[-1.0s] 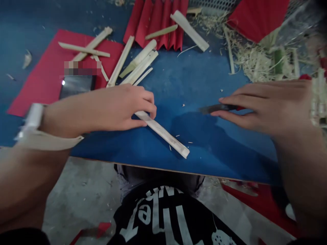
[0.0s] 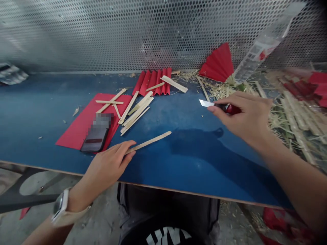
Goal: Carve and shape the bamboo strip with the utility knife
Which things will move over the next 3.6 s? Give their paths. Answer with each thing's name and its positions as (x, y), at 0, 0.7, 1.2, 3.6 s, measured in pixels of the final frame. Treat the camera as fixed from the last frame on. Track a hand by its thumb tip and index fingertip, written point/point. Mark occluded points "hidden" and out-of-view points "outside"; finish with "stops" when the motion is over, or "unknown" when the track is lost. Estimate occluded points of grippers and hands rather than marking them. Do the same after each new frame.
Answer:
pale bamboo strip: (144, 144) (158, 146) (174, 155) (181, 138)
red utility knife: (224, 107) (208, 124) (206, 126) (202, 158)
left hand: (132, 150)/(135, 144) (157, 148)/(157, 146) (164, 154)/(165, 152) (169, 147)/(179, 139)
right hand: (207, 104)/(213, 107) (196, 124)/(197, 125) (193, 127)/(197, 127) (198, 161)/(192, 165)

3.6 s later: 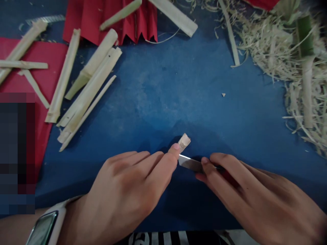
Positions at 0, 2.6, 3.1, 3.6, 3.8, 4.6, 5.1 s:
red utility knife: (215, 170) hidden hidden hidden (214, 185) (216, 178) (217, 174)
left hand: (164, 162)/(180, 146) (163, 165)/(180, 153) (163, 166)/(179, 150) (162, 166)/(179, 152) (163, 165)/(179, 153) (160, 165)/(183, 147) (161, 165)/(178, 153)

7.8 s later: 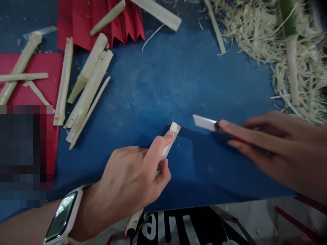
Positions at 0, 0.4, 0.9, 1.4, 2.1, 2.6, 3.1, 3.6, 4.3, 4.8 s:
pale bamboo strip: (165, 153) (165, 154) (166, 153) (166, 153) (163, 157) (164, 156) (159, 166) (156, 170) (158, 167) (158, 168)
red utility knife: (231, 131) (220, 151) (215, 149) (222, 151) (228, 127) (212, 155) (207, 156) (219, 150) (211, 155) (262, 54)
left hand: (157, 153)/(174, 140) (158, 152)/(175, 127) (157, 153)/(176, 131) (158, 153)/(178, 131) (159, 152)/(175, 131) (159, 153)/(174, 133) (159, 154)/(173, 131) (157, 153)/(171, 130) (158, 154)/(172, 129) (163, 154)/(178, 142)
right hand: (233, 145)/(214, 131) (224, 157)/(198, 141) (236, 156)/(197, 139) (233, 157)/(200, 140) (233, 144)/(205, 121) (231, 166)/(195, 143) (228, 172)/(191, 143) (234, 162)/(197, 136) (232, 166)/(193, 142) (248, 57)/(249, 46)

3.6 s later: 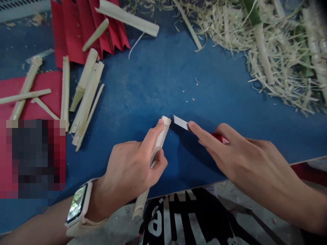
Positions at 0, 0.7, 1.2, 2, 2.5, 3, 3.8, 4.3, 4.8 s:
pale bamboo strip: (153, 160) (155, 156) (155, 157) (161, 142) (164, 131) (152, 158) (158, 143) (150, 142) (154, 135)
red utility knife: (208, 135) (202, 140) (231, 44) (201, 109) (204, 107) (219, 103) (199, 133) (211, 122) (228, 87)
left hand: (153, 144)/(162, 123) (154, 145)/(163, 122) (158, 145)/(170, 132) (163, 149)/(171, 135) (163, 143)/(164, 141) (152, 129)/(163, 118) (154, 116)/(162, 111) (153, 136)/(150, 132) (146, 133)/(143, 141)
right hand: (224, 143)/(187, 125) (223, 148)/(184, 131) (216, 48)/(222, 39) (200, 114)/(189, 101) (202, 113)/(197, 104) (209, 107)/(207, 94) (188, 128)/(192, 129) (196, 123)/(199, 120) (208, 96)/(208, 89)

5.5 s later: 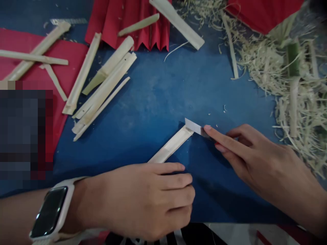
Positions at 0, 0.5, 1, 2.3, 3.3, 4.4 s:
pale bamboo strip: (161, 156) (171, 147) (186, 139) (172, 161) (166, 160) (169, 154)
red utility knife: (221, 139) (225, 139) (227, 210) (188, 214) (192, 199) (194, 199)
left hand: (185, 207)/(186, 206) (163, 140)/(171, 133) (163, 136)/(170, 132) (173, 143)/(178, 146) (153, 176)/(143, 172) (152, 169)/(140, 170)
right hand: (219, 148)/(202, 125) (220, 145)/(205, 126) (228, 218)/(190, 202) (198, 226)/(164, 195) (192, 203)/(175, 180) (193, 211)/(177, 182)

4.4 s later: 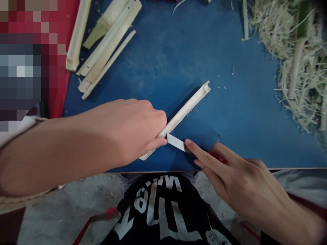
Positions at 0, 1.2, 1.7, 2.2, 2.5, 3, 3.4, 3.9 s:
red utility knife: (202, 152) (206, 148) (206, 150) (201, 150) (222, 144) (201, 149) (202, 148) (208, 146)
left hand: (160, 135)/(148, 137) (158, 136)/(143, 139) (159, 138)/(140, 143) (161, 138)/(141, 142) (159, 138)/(138, 141) (162, 138)/(144, 139) (161, 138)/(139, 142) (161, 139)/(137, 144)
right hand: (201, 162)/(186, 141) (207, 146)/(193, 129) (202, 157)/(190, 136) (204, 153)/(191, 134) (219, 146)/(210, 119) (203, 156)/(188, 138) (212, 152)/(193, 132) (205, 155)/(197, 134)

